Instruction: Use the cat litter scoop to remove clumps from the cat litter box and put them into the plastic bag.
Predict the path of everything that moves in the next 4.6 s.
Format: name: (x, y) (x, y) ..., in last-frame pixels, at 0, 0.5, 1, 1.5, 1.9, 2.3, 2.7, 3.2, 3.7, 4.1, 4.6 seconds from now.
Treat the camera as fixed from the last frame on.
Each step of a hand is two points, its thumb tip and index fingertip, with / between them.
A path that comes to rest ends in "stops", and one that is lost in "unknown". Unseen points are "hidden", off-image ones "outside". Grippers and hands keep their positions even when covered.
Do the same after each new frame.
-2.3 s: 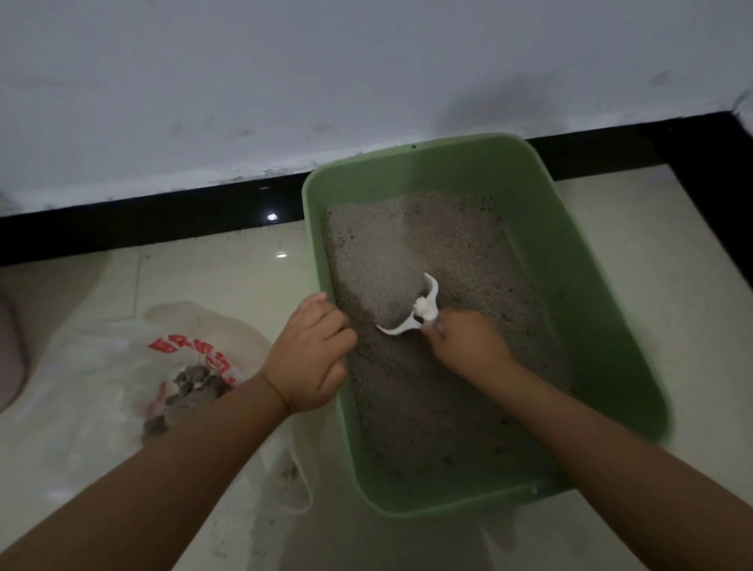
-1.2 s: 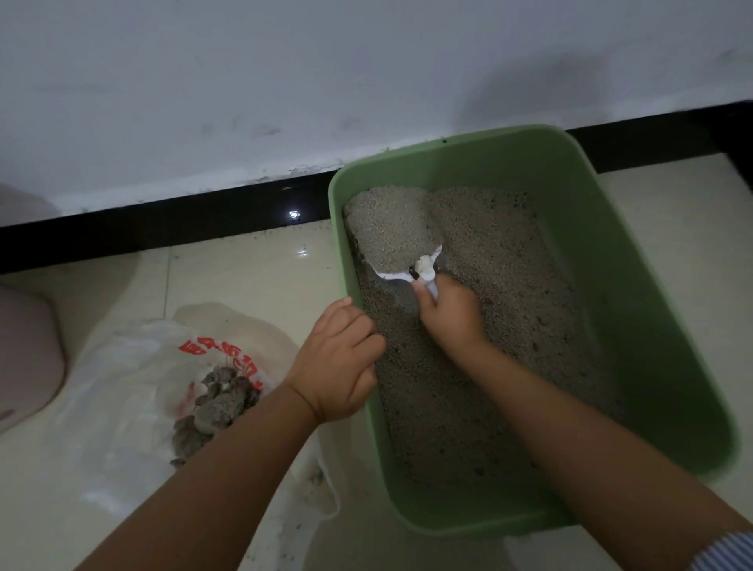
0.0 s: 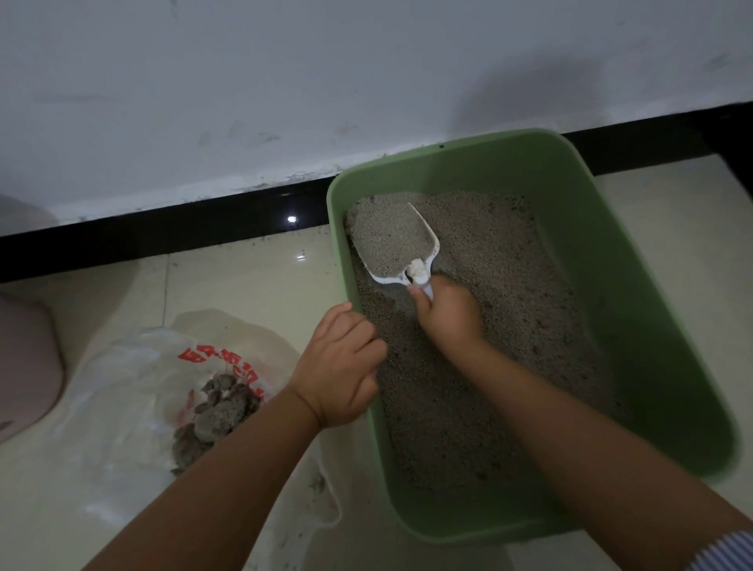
white slotted litter scoop: (400, 250) (395, 258) (389, 243) (415, 237) (438, 261) (466, 260) (469, 285) (461, 285) (250, 364) (150, 448) (150, 427)
translucent plastic bag with red print: (188, 410) (188, 410) (188, 410) (188, 410) (188, 410) (188, 410) (188, 410) (188, 410) (203, 430) (192, 448) (174, 455)
gray litter clumps: hidden hidden hidden (414, 231) (435, 262) (461, 259) (471, 285) (460, 288) (265, 355) hidden hidden
left hand: (372, 362)/(374, 353) (372, 363)/(373, 353) (370, 364)/(372, 354) (369, 364)/(372, 353) (367, 360)/(364, 355) (367, 359)/(362, 353) (367, 360)/(361, 356) (372, 372)/(364, 358) (122, 409)/(83, 361) (59, 435)/(67, 410) (47, 428)/(47, 400)
right hand: (412, 277)/(425, 288) (407, 294)/(417, 310) (400, 279)/(409, 294) (430, 282)/(436, 288) (459, 304)/(466, 316) (487, 304)/(497, 317) (501, 329)/(516, 353) (494, 325)/(511, 344) (328, 372)/(355, 397) (242, 433)/(217, 405) (252, 416)/(227, 387)

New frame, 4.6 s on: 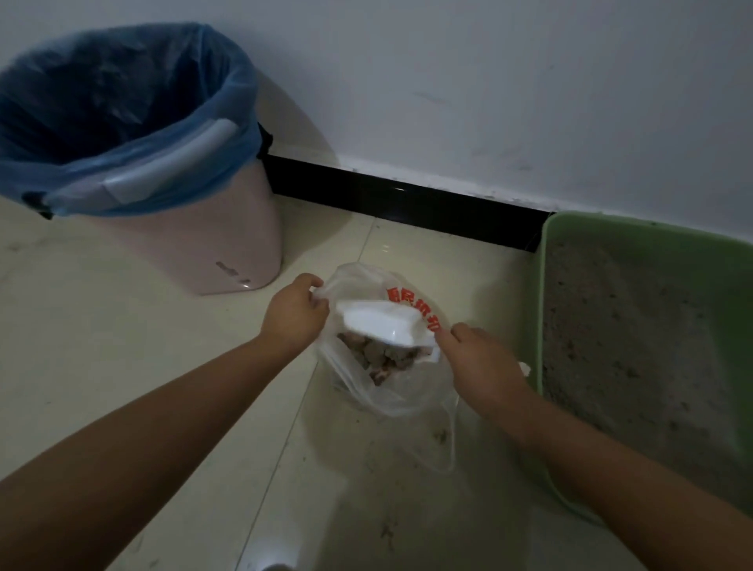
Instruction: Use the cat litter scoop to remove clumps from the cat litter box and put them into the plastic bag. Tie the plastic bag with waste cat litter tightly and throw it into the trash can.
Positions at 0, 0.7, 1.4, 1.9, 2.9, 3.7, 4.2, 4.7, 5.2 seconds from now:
white slotted litter scoop: (388, 325) (656, 449) (631, 457) stops
translucent plastic bag with red print: (384, 353) (407, 343) (407, 343) (374, 342) (370, 294) (329, 283) (365, 291) (382, 290) (381, 302)
left hand: (320, 295)/(316, 278) (560, 408)/(546, 399) (445, 293)/(445, 260) (320, 313)/(317, 306) (328, 245)/(346, 244) (275, 199)/(283, 160) (373, 280)/(303, 210) (373, 229)/(375, 227) (340, 229)/(340, 241)
right hand: (451, 353)/(436, 326) (736, 519)/(727, 482) (517, 309)/(516, 315) (406, 333)/(400, 343) (436, 242)/(416, 204) (440, 141)/(435, 172) (434, 257)/(454, 199) (399, 250)/(420, 217) (446, 225)/(451, 239)

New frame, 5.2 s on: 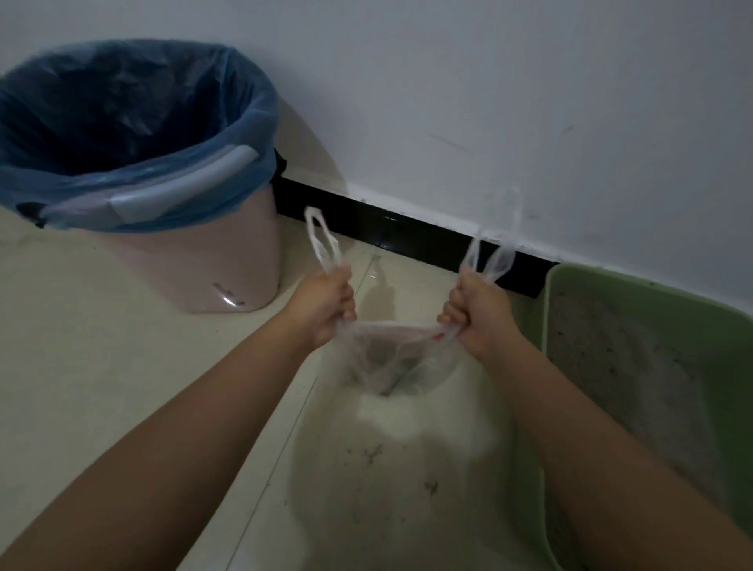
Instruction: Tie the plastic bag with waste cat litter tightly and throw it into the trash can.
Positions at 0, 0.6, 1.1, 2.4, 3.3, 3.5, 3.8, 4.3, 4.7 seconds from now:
translucent plastic bag with red print: (395, 353) (388, 364) (391, 371) (396, 362) (396, 393) (397, 392) (406, 393) (397, 414) (397, 404)
left hand: (349, 263)/(350, 277) (356, 308)/(369, 319) (382, 290)/(390, 340) (328, 285)/(341, 282) (356, 354)/(336, 369) (345, 352)/(345, 361) (359, 325)/(374, 333) (404, 379)/(392, 371) (418, 347)/(414, 372)
right hand: (456, 269)/(462, 285) (413, 302)/(399, 309) (420, 318)/(412, 341) (465, 260)/(478, 290) (441, 385)/(448, 386) (445, 379)/(452, 382) (456, 373)/(455, 383) (478, 335)/(478, 333) (463, 364)/(445, 324)

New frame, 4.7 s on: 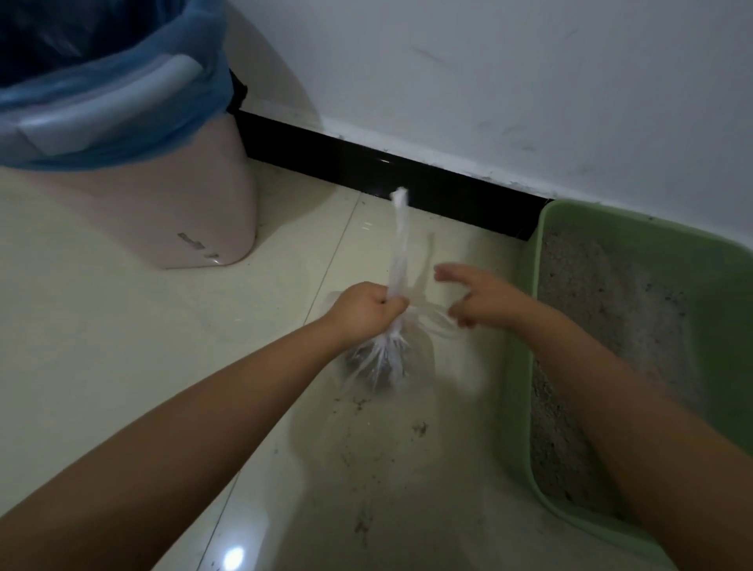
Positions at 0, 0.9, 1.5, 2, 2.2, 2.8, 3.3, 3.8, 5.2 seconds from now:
translucent plastic bag with red print: (382, 351) (382, 337) (384, 351) (367, 365) (365, 368) (364, 370) (365, 376) (357, 378) outside
left hand: (403, 292)/(400, 318) (368, 280)/(366, 302) (366, 352)/(343, 341) (340, 306)/(348, 306) (346, 331)/(363, 319) (345, 345)/(341, 340) (332, 305)/(339, 328) (319, 321)/(301, 356) outside
right hand: (450, 308)/(433, 268) (391, 356)/(404, 383) (400, 345)/(389, 301) (386, 352)/(386, 358) (398, 359)/(397, 364) (391, 356)/(398, 370) (375, 336)/(369, 339) (426, 429)/(402, 409) outside

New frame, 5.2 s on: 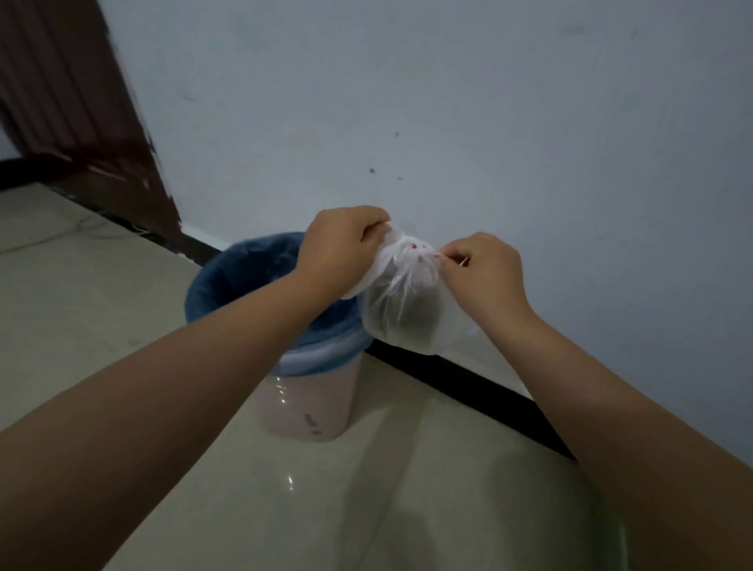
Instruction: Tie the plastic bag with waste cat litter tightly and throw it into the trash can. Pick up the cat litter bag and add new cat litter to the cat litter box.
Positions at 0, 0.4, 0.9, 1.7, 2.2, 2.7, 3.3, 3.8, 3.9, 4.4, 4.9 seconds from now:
translucent plastic bag with red print: (408, 297) (295, 300) hidden hidden hidden hidden hidden hidden hidden hidden hidden
left hand: (380, 217)/(388, 223) (268, 248)/(281, 260) (272, 301)/(273, 301) unknown
right hand: (442, 250)/(437, 260) (323, 262)/(332, 289) (342, 305)/(347, 337) unknown

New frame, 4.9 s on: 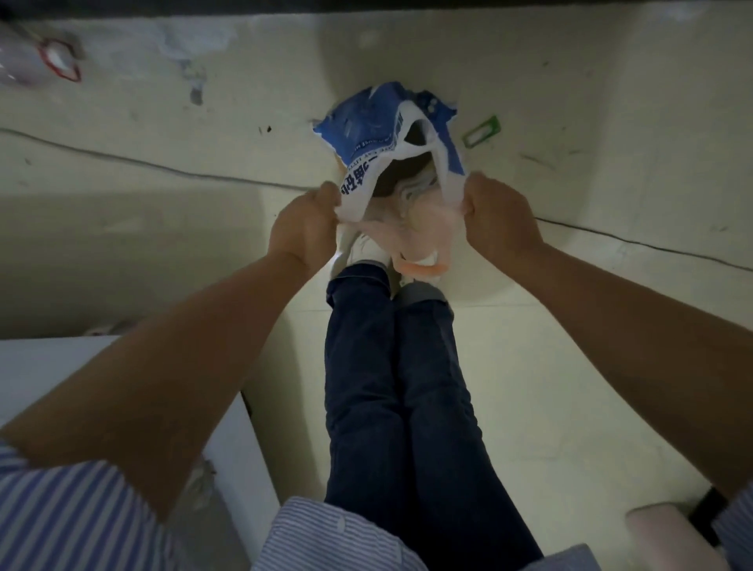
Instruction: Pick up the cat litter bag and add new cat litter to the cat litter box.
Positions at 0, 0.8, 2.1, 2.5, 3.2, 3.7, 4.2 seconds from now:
blue, white and orange cat litter bag: (394, 171) (464, 214) outside outside outside outside outside
left hand: (323, 216)/(325, 200) (463, 219)/(451, 204) outside outside outside outside outside
right hand: (478, 197)/(466, 200) (589, 341)/(571, 370) outside outside outside outside outside

